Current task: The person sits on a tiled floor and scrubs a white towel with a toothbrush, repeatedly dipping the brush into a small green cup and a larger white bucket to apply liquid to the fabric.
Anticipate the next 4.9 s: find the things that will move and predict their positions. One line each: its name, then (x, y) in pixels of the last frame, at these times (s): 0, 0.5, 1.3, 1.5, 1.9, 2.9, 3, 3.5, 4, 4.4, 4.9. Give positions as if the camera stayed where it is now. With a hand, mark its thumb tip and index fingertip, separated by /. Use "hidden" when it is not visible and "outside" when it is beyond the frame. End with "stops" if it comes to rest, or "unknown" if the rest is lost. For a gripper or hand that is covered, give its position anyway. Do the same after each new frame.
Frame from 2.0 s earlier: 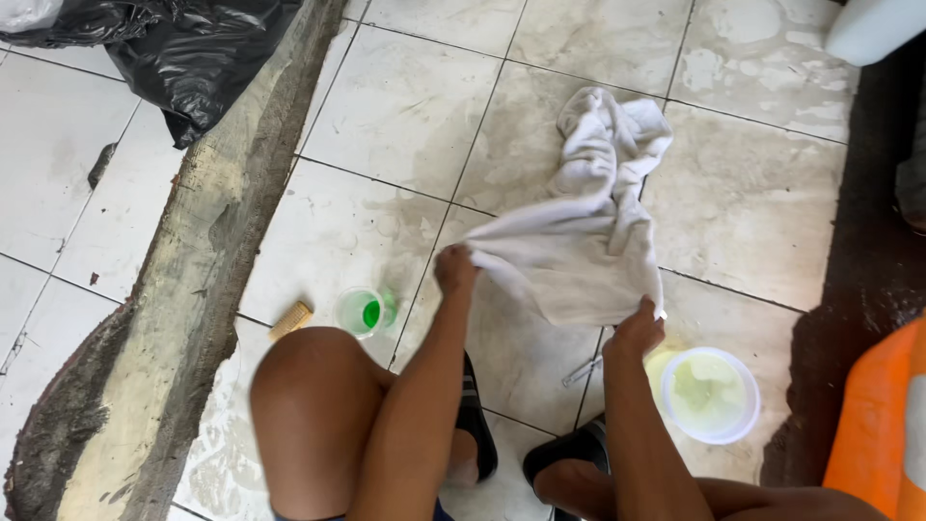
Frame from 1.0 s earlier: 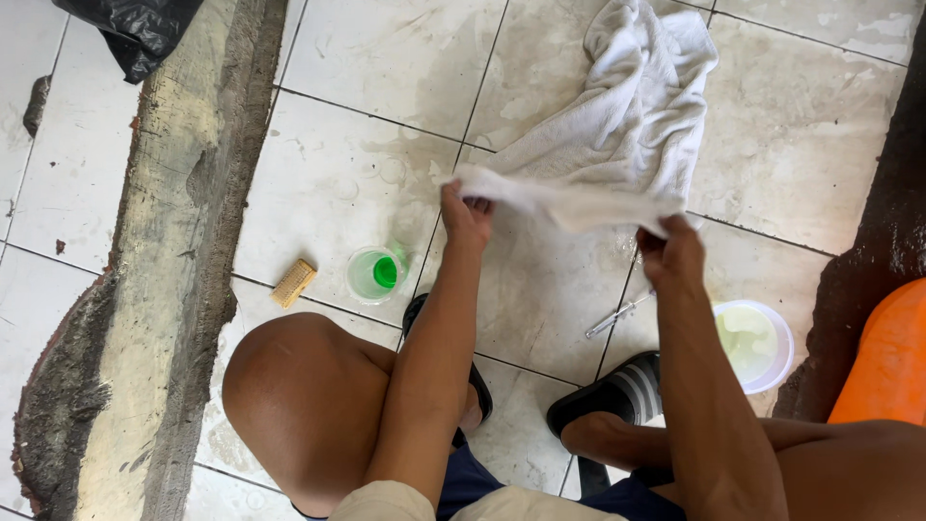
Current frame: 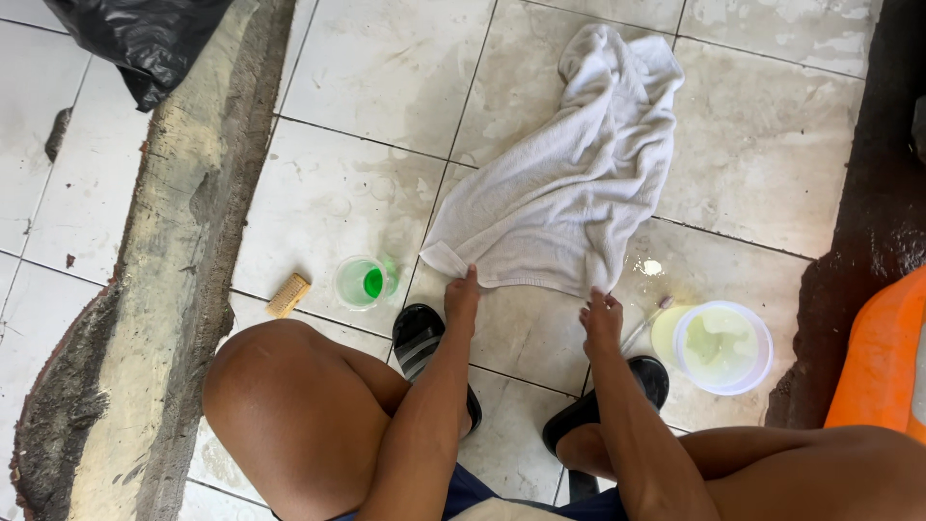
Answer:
white towel: (576, 188) (575, 200) (589, 153) (580, 191) (575, 191) (570, 206) (570, 206) (574, 197) (564, 196) stops
left hand: (478, 266)/(475, 281) (454, 238)/(456, 254) (468, 187)/(466, 182) (462, 265)/(460, 262) (452, 236)/(455, 255) (469, 245)/(454, 226) (478, 228)/(466, 215) (529, 162)/(511, 151) (478, 154)/(467, 155) (470, 189)/(440, 184) (460, 228)/(432, 222)
right hand: (590, 291)/(602, 294) (590, 318)/(598, 320) (654, 249)/(673, 227) (608, 312)/(605, 309) (634, 283)/(621, 294) (612, 307)/(621, 310) (612, 290)/(630, 284) (624, 215)/(629, 226) (652, 230)/(651, 241) (629, 242)/(660, 238) (603, 265)/(631, 245)

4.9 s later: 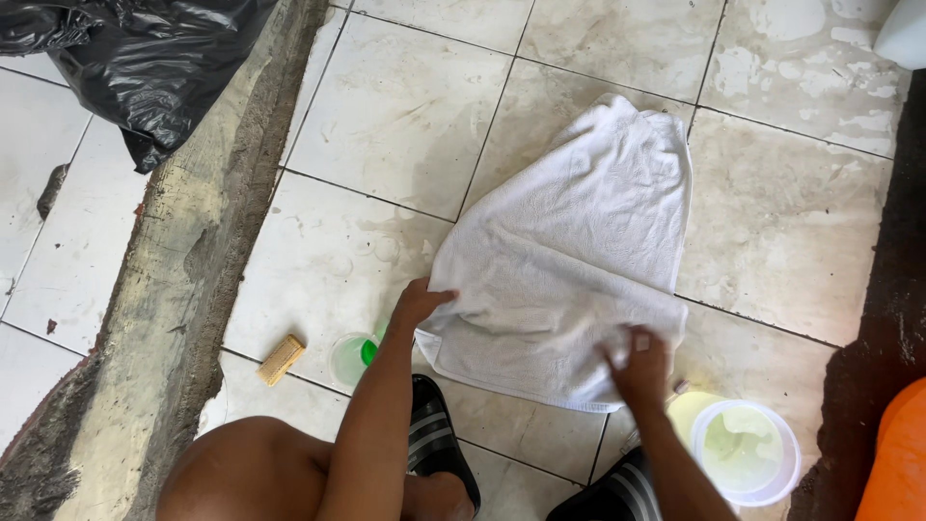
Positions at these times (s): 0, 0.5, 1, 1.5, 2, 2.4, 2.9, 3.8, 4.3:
white towel: (572, 263) (566, 271) (563, 266) (559, 268) (566, 268) (563, 279) (565, 271) (570, 277) (566, 286)
toothbrush with purple head: (671, 395) (671, 395) (671, 395) (671, 395) (662, 406) (656, 414) (664, 357) (678, 359) (521, 398)
left hand: (464, 298)/(435, 285) (439, 282)/(419, 270) (500, 356)/(496, 347) (524, 383)/(519, 329) (579, 433)/(584, 413) (556, 431)/(558, 427) (512, 327)/(510, 322) (472, 355)/(445, 314) (409, 324)/(400, 317)
right hand: (612, 341)/(642, 321) (560, 394)/(564, 389) (573, 366)/(578, 335) (583, 347)/(595, 328) (626, 422)/(648, 417) (621, 416)/(636, 421) (638, 361)/(659, 359) (657, 362)/(676, 365) (523, 391)/(539, 377)

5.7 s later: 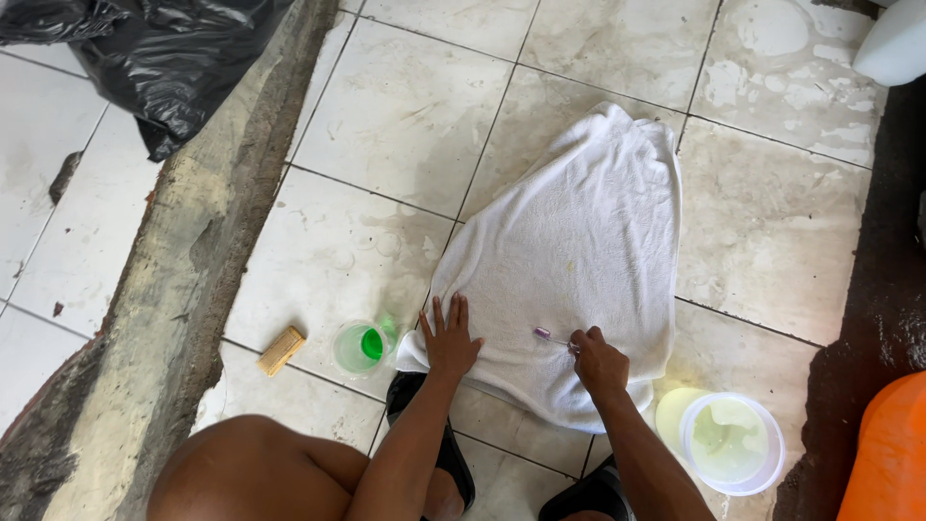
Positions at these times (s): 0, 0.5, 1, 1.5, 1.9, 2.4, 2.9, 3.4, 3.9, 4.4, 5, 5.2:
toothbrush with purple head: (564, 342) (562, 362) (664, 321) (676, 334) (587, 356) (520, 367) (565, 372) (704, 421) (723, 450) (719, 447) (497, 382) (455, 378)
small clear cup of green liquid: (362, 346) (362, 346) (362, 346) (362, 346) (362, 346) (365, 349) (375, 334) (371, 339) (371, 339) (371, 339) (371, 338) (387, 321)
left hand: (483, 338)/(465, 299) (477, 353)/(456, 311) (524, 351)/(519, 306) (513, 371)/(508, 316) (506, 371)/(497, 337) (403, 331)/(413, 343) (387, 330)/(408, 335) (577, 364)/(564, 363) (648, 414)/(630, 404) (590, 396)/(577, 391) (388, 351)/(397, 358) (401, 343)/(396, 348)
right hand: (574, 354)/(574, 345) (578, 380)/(577, 371) (648, 328)/(672, 338) (659, 346)/(670, 354) (591, 383)/(609, 359) (533, 395)/(531, 376) (558, 402)/(570, 379) (680, 443)/(695, 432) (704, 468)/(717, 460) (701, 468)/(714, 460) (520, 423)/(516, 395) (482, 418)/(472, 391)

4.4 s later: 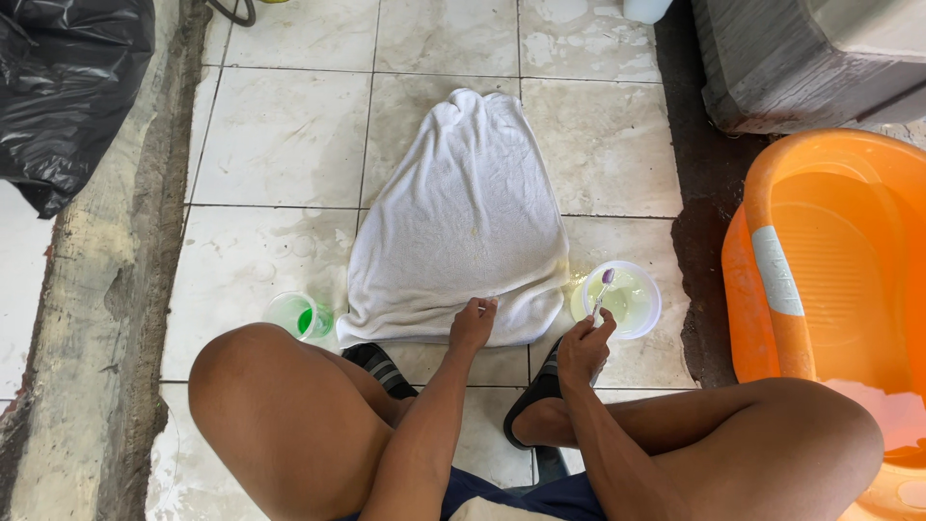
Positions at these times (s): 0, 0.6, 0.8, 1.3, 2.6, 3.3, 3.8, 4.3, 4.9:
toothbrush with purple head: (599, 300) (406, 300) (369, 307) (371, 294) (491, 276) (477, 275) (481, 264) (482, 258) (489, 273)
small clear cup of green liquid: (294, 317) (296, 316) (308, 300) (345, 287) (308, 288) (303, 299) stops
left hand: (497, 302)/(491, 308) (314, 321)/(326, 329) (325, 314)/(324, 324) (355, 309)/(346, 311) (327, 296)/(324, 306) (450, 332)/(431, 325) unknown
right hand: (591, 319)/(600, 313) (434, 327)/(424, 305) (401, 332)/(386, 313) (376, 306)/(372, 294) (501, 289)/(499, 280) (485, 287)/(483, 277) (486, 280)/(485, 270) (490, 274)/(486, 264) (490, 292)/(486, 277)

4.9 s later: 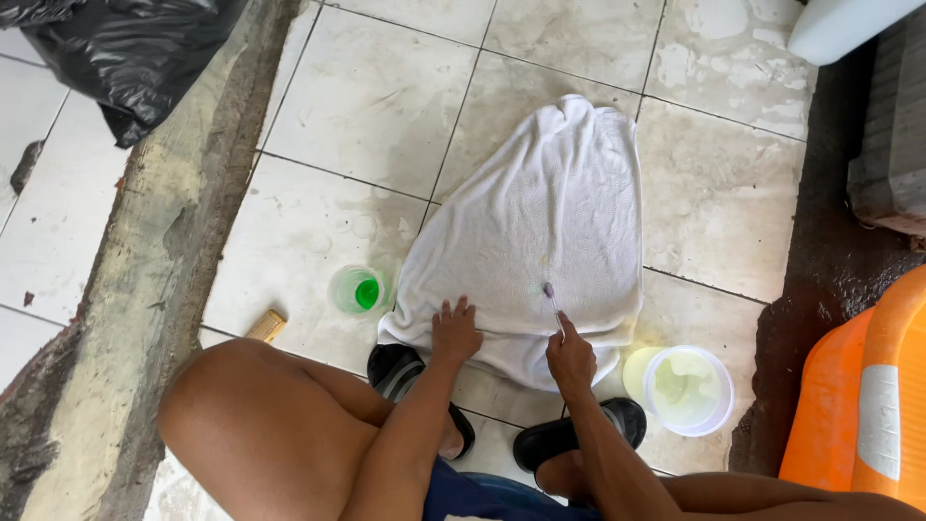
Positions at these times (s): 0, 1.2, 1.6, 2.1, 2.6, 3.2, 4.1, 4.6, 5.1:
toothbrush with purple head: (557, 314) (551, 311) (546, 311) (530, 319) (539, 317) (539, 309) (556, 307) (559, 308) (548, 306)
right hand: (553, 336)/(551, 315) (551, 337)/(551, 316) (553, 331)/(547, 313) (535, 341)/(534, 321) (543, 341)/(543, 316) (543, 335)/(544, 309) (553, 330)/(549, 309) stops

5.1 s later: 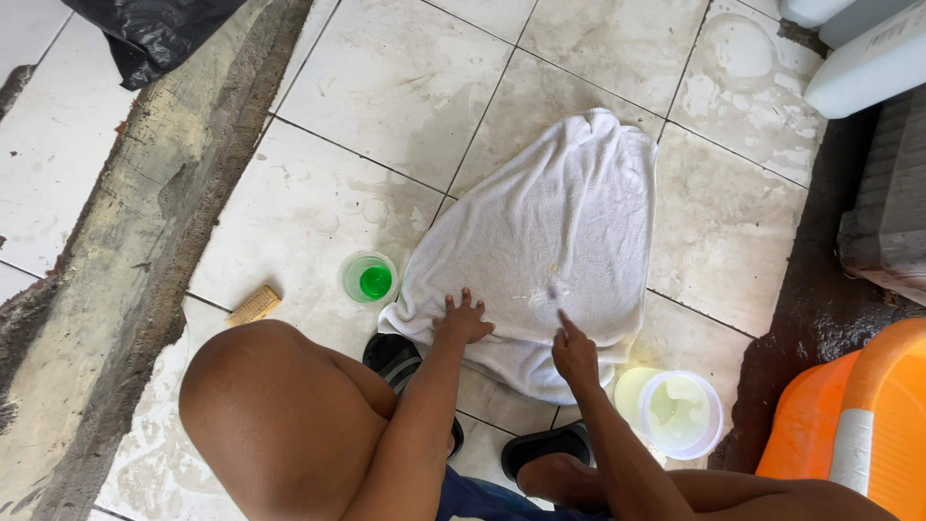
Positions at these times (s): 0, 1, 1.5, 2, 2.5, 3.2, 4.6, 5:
toothbrush with purple head: (560, 313) (422, 294) (379, 287) (385, 279) (479, 283) (564, 292) (561, 288) (558, 285)
left hand: (491, 326)/(481, 303) (401, 298)/(400, 295) (346, 299)/(346, 295) (351, 298)/(350, 293) (368, 315)/(389, 307) (502, 329)/(484, 315) (500, 341)/(485, 318) (499, 338)/(486, 317)
right hand: (560, 333)/(558, 311) (432, 301)/(415, 283) (387, 287)/(385, 282) (409, 285)/(405, 277) (500, 311)/(489, 296) (566, 310)/(567, 292) (559, 308)/(559, 293) (556, 311)/(557, 290)

